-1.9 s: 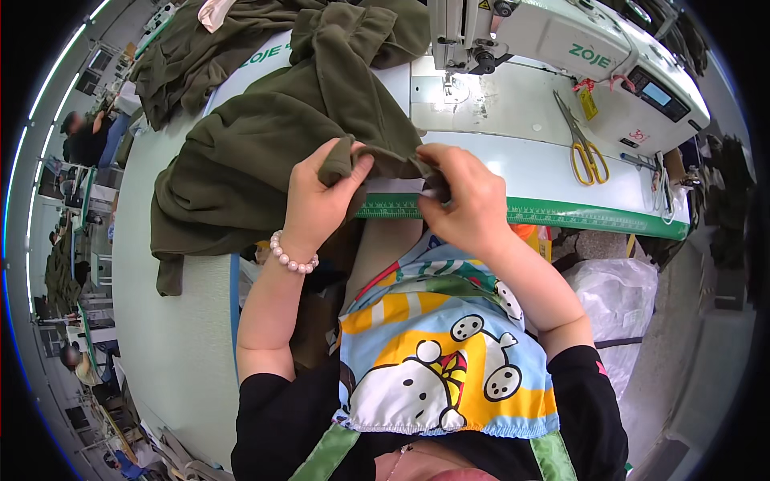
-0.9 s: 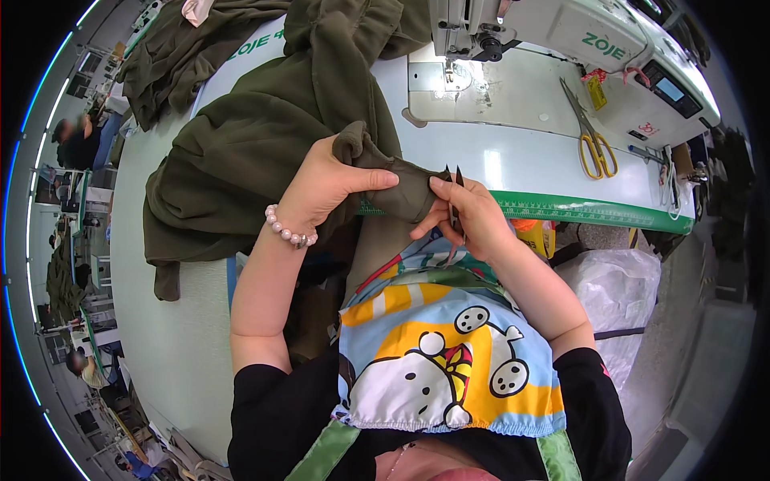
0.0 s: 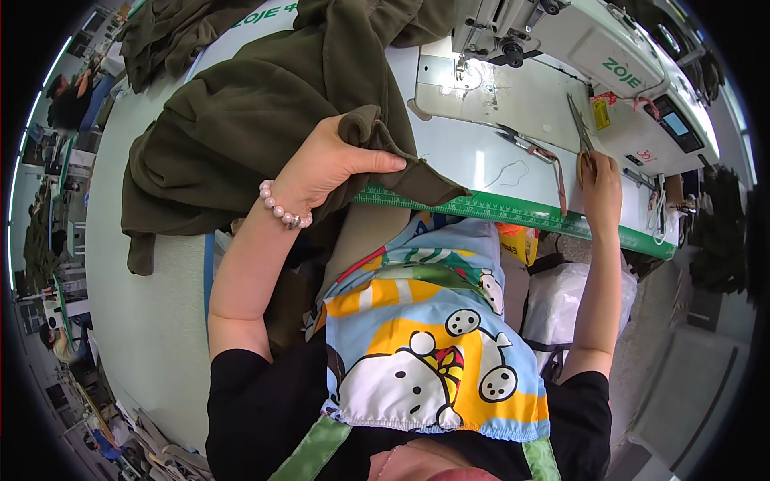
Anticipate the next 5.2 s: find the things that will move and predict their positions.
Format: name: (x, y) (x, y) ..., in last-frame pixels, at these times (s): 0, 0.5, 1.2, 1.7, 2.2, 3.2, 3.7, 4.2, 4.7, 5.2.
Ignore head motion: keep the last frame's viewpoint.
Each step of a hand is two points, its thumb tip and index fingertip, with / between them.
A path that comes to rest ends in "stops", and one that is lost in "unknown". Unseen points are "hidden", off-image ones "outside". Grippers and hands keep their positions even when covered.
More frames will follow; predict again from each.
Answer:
yellow-handled scissors: (585, 141) (582, 156) (478, 163) (499, 174) (497, 202) (496, 206) (496, 205) (495, 204) (488, 205) (477, 197)
left hand: (399, 165)/(396, 146) (399, 155)/(397, 144) (395, 147)/(392, 144) (382, 149)/(382, 145) unknown
right hand: (588, 163)/(595, 152) (589, 178)/(598, 165) (448, 179)/(460, 149) (487, 203)/(489, 169) (491, 240)/(504, 192) (487, 244)/(497, 200) (486, 243)/(497, 201) (490, 240)/(499, 206) (484, 242)/(495, 205) (470, 233)/(484, 194)

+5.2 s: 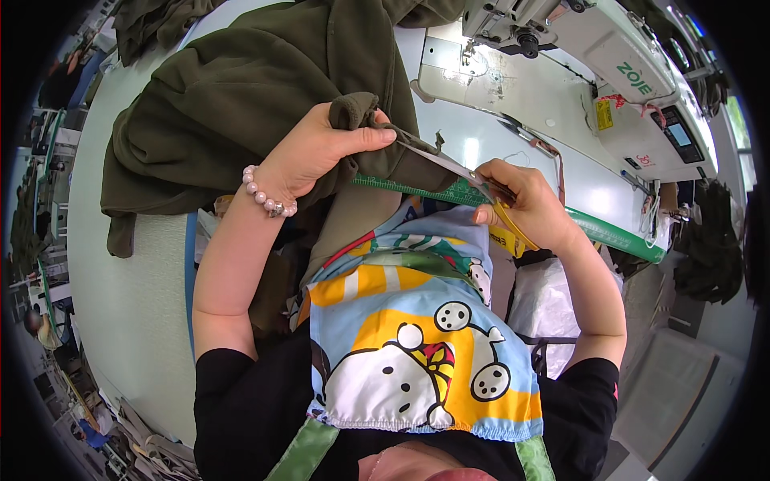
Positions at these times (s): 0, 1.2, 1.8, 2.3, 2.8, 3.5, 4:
yellow-handled scissors: (479, 186) (469, 179) (473, 182) (471, 184) (466, 181) stops
right hand: (468, 223)/(482, 183) (456, 213)/(473, 171) (463, 219)/(476, 181) (460, 223)/(472, 184) (459, 219)/(475, 177) (450, 217)/(465, 175) (450, 217)/(464, 178)

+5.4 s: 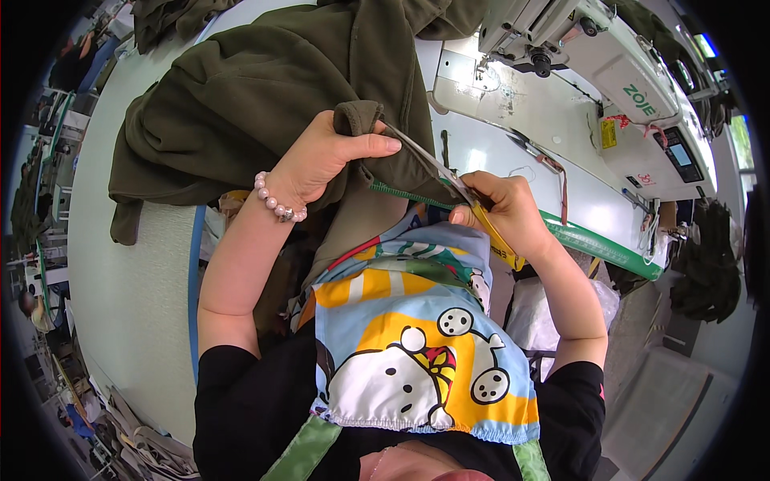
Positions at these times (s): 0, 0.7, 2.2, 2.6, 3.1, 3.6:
olive green fleece garment: (285, 100) (292, 89) (285, 96) (284, 122) stops
yellow-handled scissors: (463, 190) (498, 138) (539, 164) (588, 187) (596, 179) (587, 200)
left hand: (393, 144)/(385, 135) (361, 112)/(361, 108) (327, 208)/(329, 180) (315, 237)/(312, 228) (394, 227)/(369, 202) (369, 228)/(349, 203)
right hand: (450, 218)/(462, 185) (450, 153)/(462, 133) (493, 176)/(500, 159) (579, 194)/(596, 181) (599, 184)/(605, 172) (379, 179)/(361, 175)

